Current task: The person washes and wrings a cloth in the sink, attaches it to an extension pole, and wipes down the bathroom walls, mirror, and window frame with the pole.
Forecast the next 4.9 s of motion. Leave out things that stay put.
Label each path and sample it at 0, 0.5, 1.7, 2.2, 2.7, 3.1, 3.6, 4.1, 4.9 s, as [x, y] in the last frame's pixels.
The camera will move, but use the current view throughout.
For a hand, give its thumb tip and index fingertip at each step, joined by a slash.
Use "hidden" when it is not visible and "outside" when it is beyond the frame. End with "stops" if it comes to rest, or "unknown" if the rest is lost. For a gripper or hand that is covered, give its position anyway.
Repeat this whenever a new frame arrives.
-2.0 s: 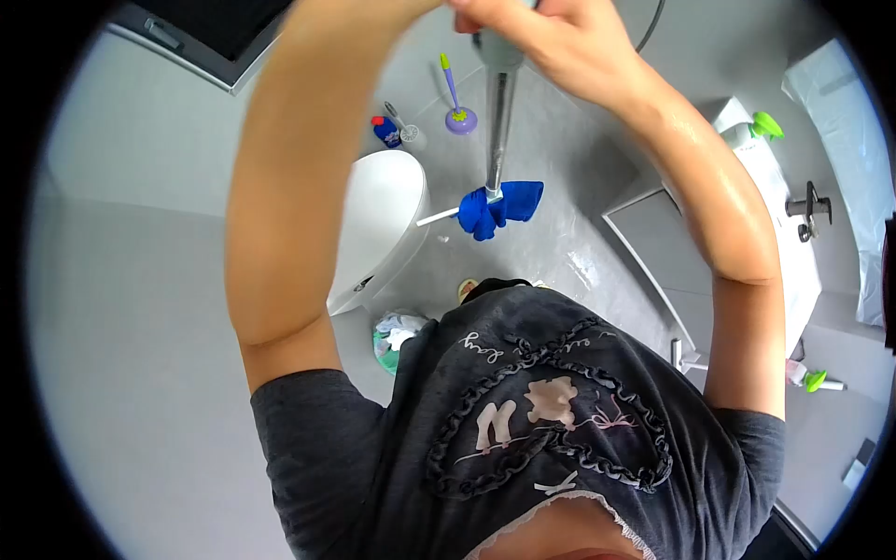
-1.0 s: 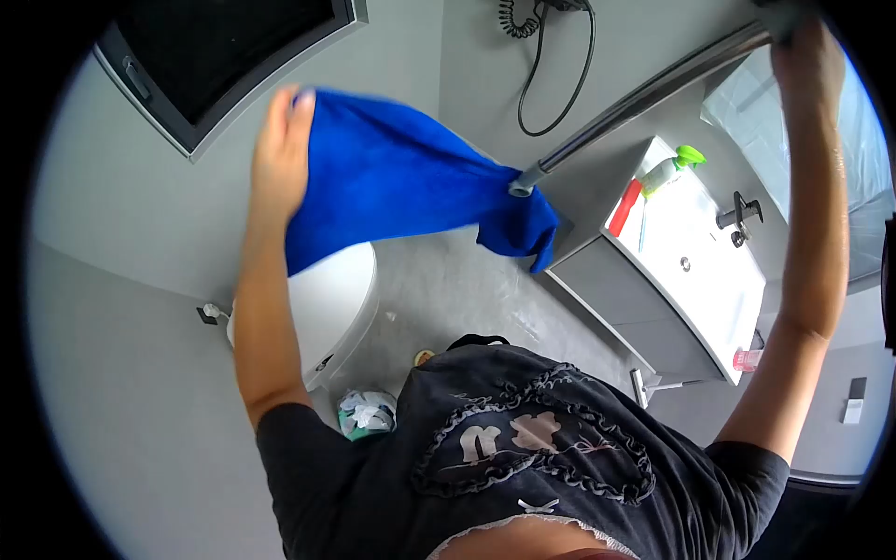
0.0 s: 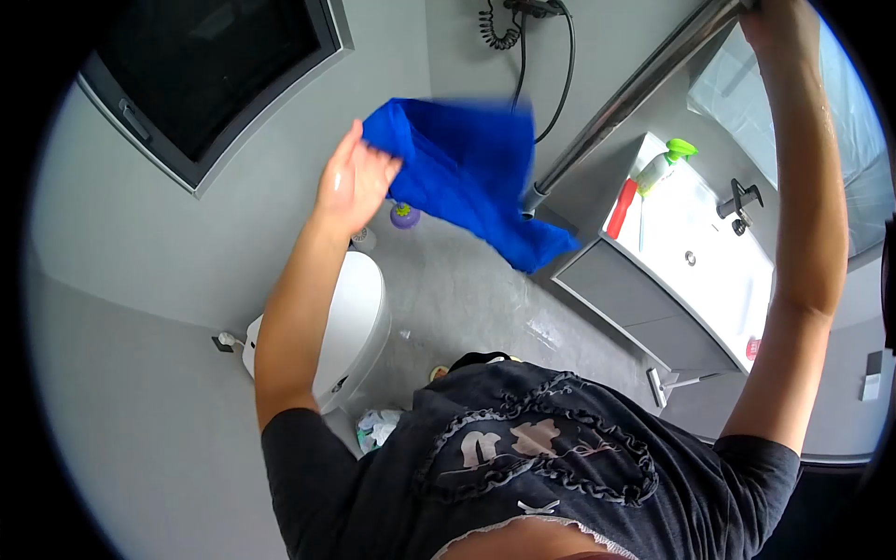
metal extension pole with teal grip: [644, 81] [577, 73] outside outside outside outside hidden outside hidden
blue cloth: [469, 175] [418, 233] [453, 209] [697, 7] hidden hidden hidden hidden hidden
left hand: [358, 119]/[400, 118] [335, 149]/[316, 183] [427, 331]/[442, 309] unknown

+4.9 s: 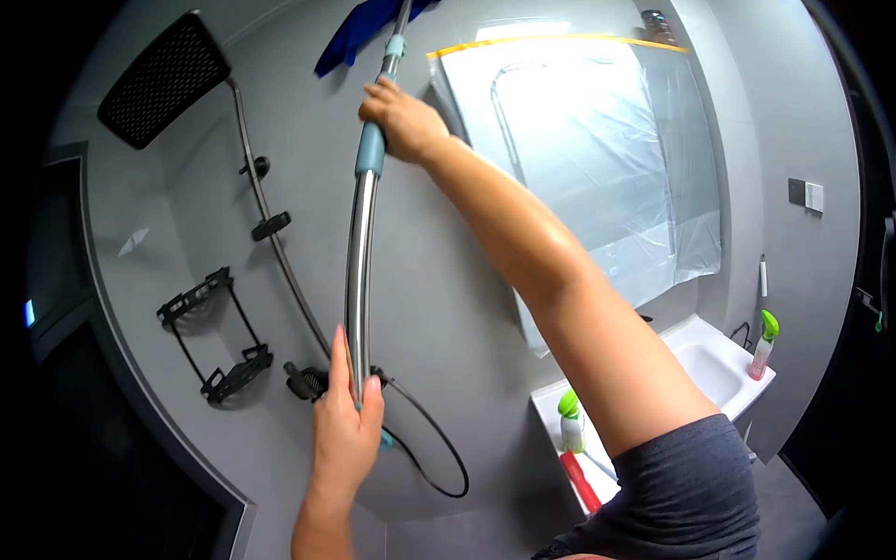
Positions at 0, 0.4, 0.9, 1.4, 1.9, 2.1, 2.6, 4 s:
metal extension pole with teal grip: [372, 140] [514, 75] [593, 68] [542, 73] [376, 87] [267, 136] [195, 295] hidden
blue cloth: [364, 28] outside [584, 18] [612, 30] [531, 7] [429, 10] [276, 110] hidden
left hand: [371, 381]/[337, 333] [528, 230]/[494, 184] [590, 168]/[568, 134] [455, 201]/[464, 147] [202, 293]/[216, 219] [136, 365]/[135, 304] [172, 540]/[153, 504] unknown
right hand: [377, 126]/[367, 117] [509, 59]/[495, 43] [593, 58]/[585, 34] [548, 59]/[544, 46] [409, 70]/[413, 50] [312, 102]/[317, 75] [207, 300]/[200, 265] unknown

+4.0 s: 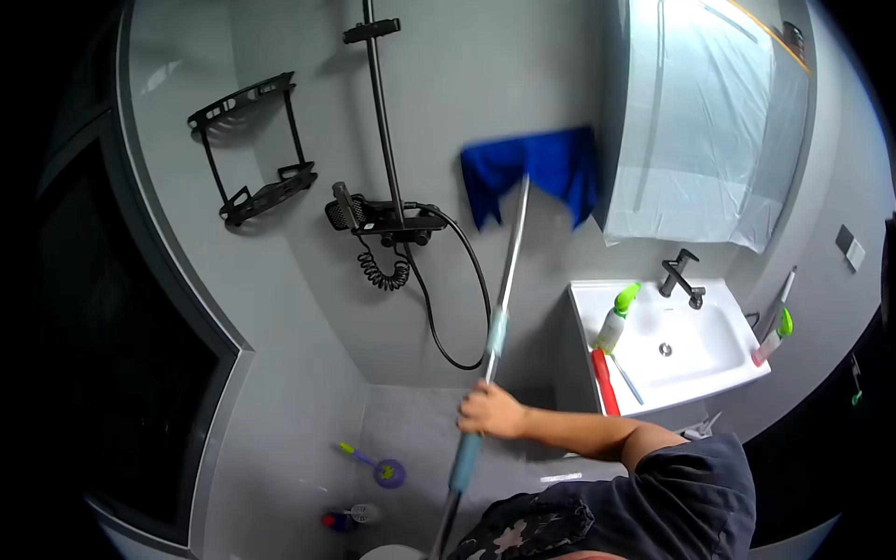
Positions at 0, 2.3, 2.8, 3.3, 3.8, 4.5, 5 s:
metal extension pole with teal grip: hidden [306, 273] [260, 175] [243, 59] [206, 270] [163, 326] [211, 350]
blue cloth: hidden outside [243, 21] outside [260, 62] [266, 154] [268, 192]

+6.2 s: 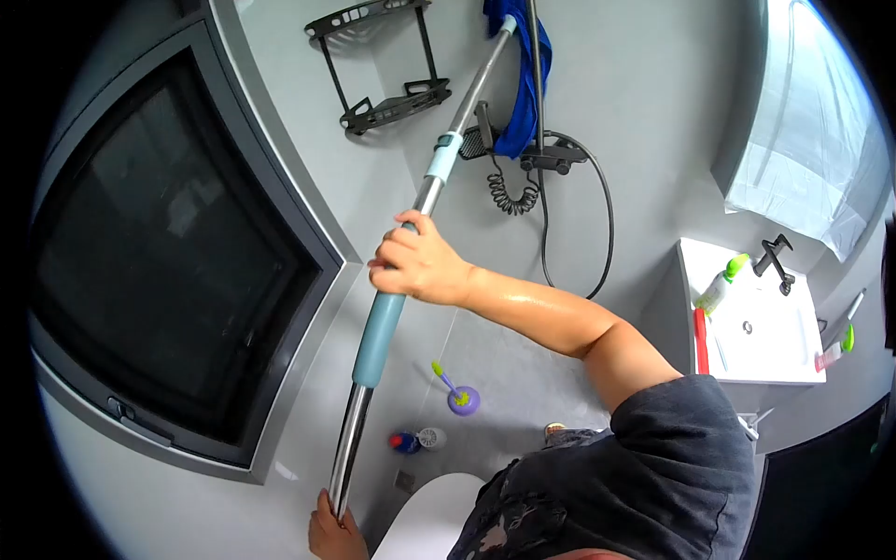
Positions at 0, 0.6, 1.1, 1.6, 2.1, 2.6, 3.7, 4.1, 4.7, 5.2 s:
metal extension pole with teal grip: [413, 227] [511, 301] [582, 289] [610, 364] [637, 417] [663, 347] [643, 355] [621, 381] [596, 374] [602, 374]
blue cloth: [526, 70] [582, 89] [632, 90] [654, 189] [749, 224] [740, 184] [690, 179] [660, 234] [617, 195] [598, 216]
left hand: [341, 510]/[317, 495] [440, 535]/[421, 533] [587, 492]/[569, 497] outside outside outside [567, 517]/[552, 526] [562, 538]/[547, 548] [571, 527]/[560, 535] [612, 527]/[602, 537]
right hand: [381, 275]/[388, 281] [506, 388]/[510, 382] [598, 334]/[600, 334] [607, 401]/[607, 401] [617, 467]/[622, 470] [638, 367]/[652, 371] [643, 378]/[643, 379] [617, 404]/[615, 406] [599, 395]/[598, 397] [610, 401]/[609, 403]

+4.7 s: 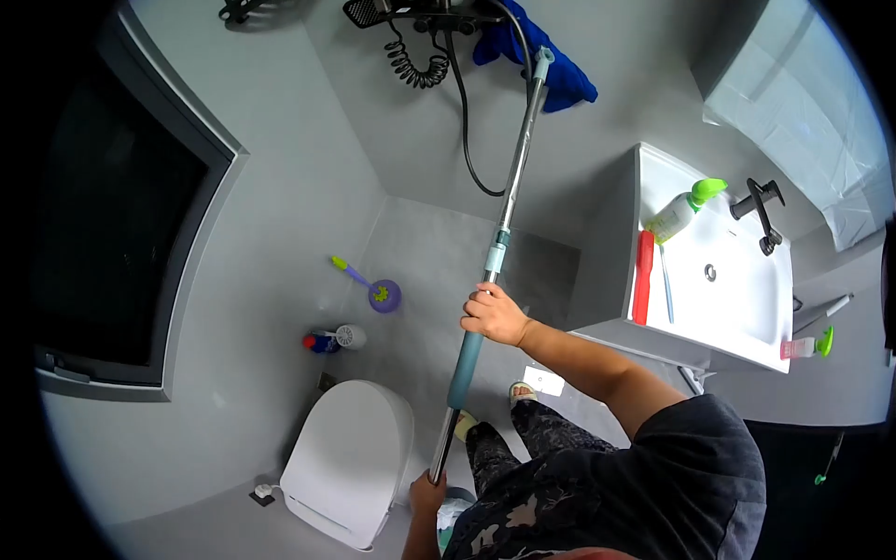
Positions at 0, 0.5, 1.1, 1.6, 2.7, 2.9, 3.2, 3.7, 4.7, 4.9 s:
metal extension pole with teal grip: [486, 290] [497, 292] [505, 324] [469, 394] [344, 234] [368, 243] [423, 279] [433, 288] [321, 351] [318, 345]
blue cloth: [539, 62] [509, 87] [507, 157] [466, 249] [314, 98] [343, 85] [437, 92] [457, 120] [230, 180] [222, 193]
left hand: [446, 472]/[437, 477] [494, 482]/[486, 489] [508, 482]/[500, 491] [489, 540]/[479, 547] [379, 389]/[373, 389] [381, 411]/[375, 408] [394, 449]/[388, 440] [396, 459]/[391, 453] [421, 485]/[419, 488] [423, 476]/[422, 477]
right hand: [475, 322]/[472, 326] [494, 331]/[493, 333] [503, 340]/[500, 343] [474, 417]/[470, 417] [342, 250]/[342, 252] [356, 265]/[355, 265] [403, 300]/[401, 299] [416, 313]/[414, 312] [309, 407]/[308, 410] [315, 397]/[313, 403]

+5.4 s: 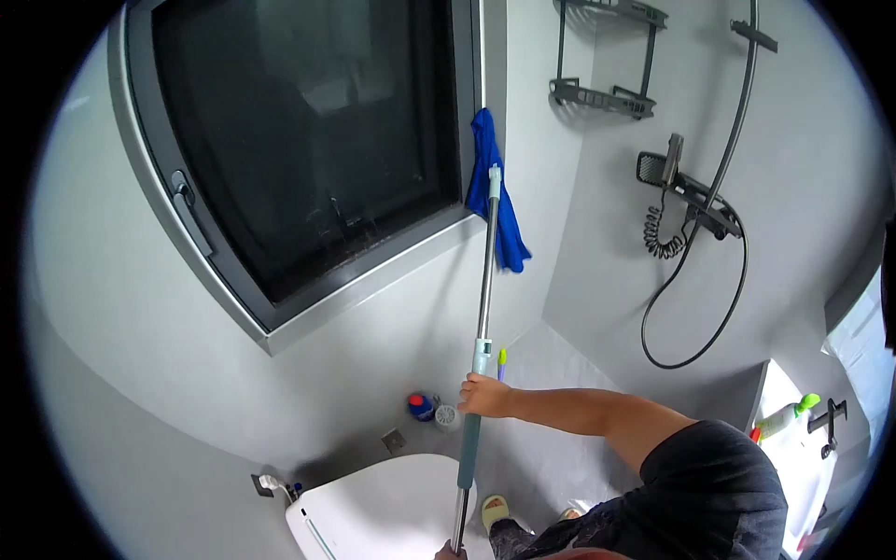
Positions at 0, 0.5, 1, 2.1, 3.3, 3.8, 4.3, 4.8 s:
metal extension pole with teal grip: [477, 375] [478, 144] [538, 260] [442, 316] [719, 266] [803, 247] [669, 322] [418, 341]
blue cloth: [494, 193] outside [556, 70] [501, 98] [643, 420] [747, 370] [740, 314] [529, 136]
left hand: [460, 547]/[458, 545] [466, 400]/[462, 396] [480, 476]/[469, 469] outside [539, 439]/[516, 436] [500, 336]/[484, 301] unknown
right hand: [473, 403]/[473, 406] [470, 148]/[463, 150] [526, 283]/[517, 283] [426, 368]/[428, 367] [782, 63]/[779, 75] unknown

